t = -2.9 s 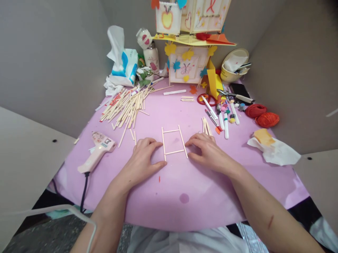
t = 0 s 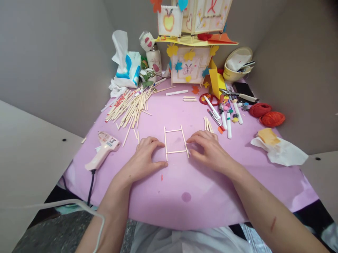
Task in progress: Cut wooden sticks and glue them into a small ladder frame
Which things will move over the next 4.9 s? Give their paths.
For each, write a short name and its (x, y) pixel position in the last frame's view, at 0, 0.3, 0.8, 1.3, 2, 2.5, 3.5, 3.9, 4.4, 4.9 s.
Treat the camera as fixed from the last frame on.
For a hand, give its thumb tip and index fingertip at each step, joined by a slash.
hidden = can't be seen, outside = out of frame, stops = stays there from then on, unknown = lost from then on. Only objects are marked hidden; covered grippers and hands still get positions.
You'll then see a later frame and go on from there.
short plain wooden stick: (177, 152) (174, 152) (173, 153) (176, 152) (186, 110) (190, 104) stops
short wooden stick with dark marks: hidden hidden hidden hidden hidden (189, 100) (200, 76) (174, 144) (174, 153) (174, 153)
left hand: (167, 163)/(166, 148) (167, 163)/(166, 148) (166, 162)/(166, 147) (166, 162)/(165, 147) (163, 160)/(163, 147) (161, 159)/(162, 147) (163, 160)/(163, 147) (165, 162)/(164, 147) stops
right hand: (192, 150)/(186, 145) (177, 154)/(176, 154) (176, 152)/(176, 155) (190, 143)/(188, 141) (192, 110)/(191, 113) (193, 94)/(192, 97) (205, 78)/(202, 79) (184, 144)/(180, 147) (183, 152)/(179, 154) (181, 152)/(178, 154)

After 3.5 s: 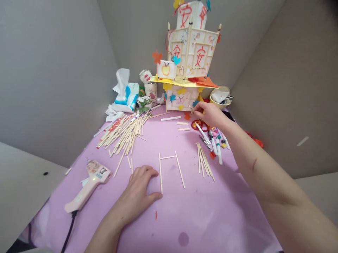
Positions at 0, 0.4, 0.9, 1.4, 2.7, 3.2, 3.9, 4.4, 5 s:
short wooden stick with dark marks: (192, 110) (170, 174) (170, 183) stops
right hand: (197, 113)/(194, 113) (181, 175)/(177, 178) (180, 183)/(176, 186) (178, 183)/(175, 186) (187, 190)/(185, 181) (187, 190)/(185, 181) (188, 188)/(185, 181) (187, 186)/(182, 178) (187, 183)/(180, 171)

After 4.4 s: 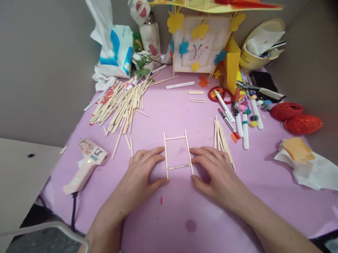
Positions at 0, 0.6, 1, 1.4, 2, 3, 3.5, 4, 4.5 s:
pink hot glue gun: (88, 163) (88, 163) (88, 163) (88, 163) (88, 163) (88, 196) (150, 201) stops
H-shaped wooden stick frame: (177, 148) (176, 144) (176, 146) (177, 148) (179, 160) stops
short wooden stick with dark marks: (179, 167) (179, 167) (179, 167) (179, 167) (176, 169) (191, 168) (190, 166) (188, 169) (188, 169)
left hand: (165, 178)/(167, 160) (163, 175)/(165, 156) (164, 176)/(166, 157) (166, 180)/(165, 161) (125, 172)/(121, 164) (77, 245)/(104, 205) (156, 231)/(167, 208) (156, 230)/(160, 212) (156, 228)/(160, 213)
right hand: (198, 174)/(192, 165) (198, 170)/(190, 156) (198, 172)/(190, 156) (199, 174)/(195, 157) (186, 168)/(183, 172) (199, 183)/(193, 181) (199, 179)/(193, 179) (195, 182)/(188, 182) (193, 181)/(189, 182)

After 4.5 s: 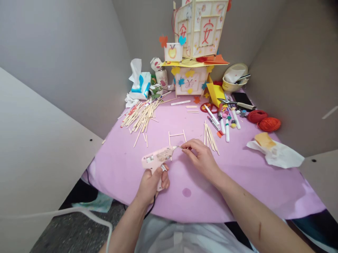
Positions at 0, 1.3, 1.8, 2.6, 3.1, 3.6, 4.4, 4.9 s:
pink hot glue gun: (158, 160) (158, 159) (166, 163) (167, 162) (166, 165) (133, 148) (123, 150) (123, 150)
short wooden stick with dark marks: (183, 148) (192, 139) (194, 137) (192, 139) (192, 141) (193, 135) (180, 143) (183, 145)
left hand: (162, 166)/(164, 170) (161, 164)/(167, 168) (163, 169)/(176, 176) (163, 167)/(176, 176) (170, 169)/(177, 173) (139, 156)/(138, 154) (174, 162)/(169, 140) (173, 159)/(169, 135)
right hand: (184, 149)/(181, 149) (191, 141)/(190, 140) (194, 137)/(193, 137) (192, 139)/(191, 139) (193, 141)/(192, 139) (192, 136)/(191, 136) (180, 144)/(178, 142) (184, 147)/(180, 146)

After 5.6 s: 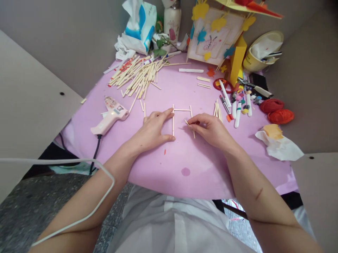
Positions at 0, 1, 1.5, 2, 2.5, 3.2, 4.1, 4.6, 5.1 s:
H-shaped wooden stick frame: (182, 117) (182, 114) (183, 115) (185, 115) (196, 114) (198, 113) (206, 112) (199, 107) (190, 104)
short wooden stick with dark marks: (187, 124) (180, 131) (180, 131) (180, 131) (186, 131) (188, 131) (186, 130) (184, 129) (181, 129)
left hand: (175, 138)/(175, 109) (175, 138)/(175, 109) (175, 137)/(175, 110) (176, 138)/(176, 110) (180, 132)/(182, 121) (187, 131)/(185, 131) (177, 134)/(180, 109) (175, 138)/(177, 111) (174, 137)/(175, 111)
right hand: (191, 125)/(187, 125) (183, 131)/(180, 132) (184, 131)/(180, 133) (183, 131)/(180, 133) (201, 138)/(198, 126) (197, 138)/(194, 130) (198, 137)/(196, 125) (191, 131)/(186, 128) (184, 130)/(181, 129)

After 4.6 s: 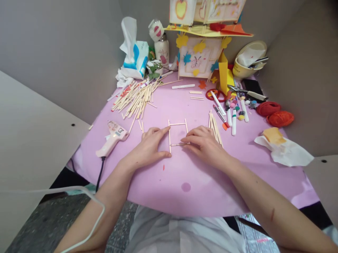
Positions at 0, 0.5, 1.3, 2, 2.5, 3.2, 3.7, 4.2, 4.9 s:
right hand: (186, 146)/(181, 143) (179, 145)/(177, 144) (190, 151)/(186, 134) (182, 145)/(177, 142) (177, 146)/(173, 147) (192, 145)/(188, 128) (191, 147)/(186, 126) (191, 146)/(185, 126) (191, 149)/(188, 124)

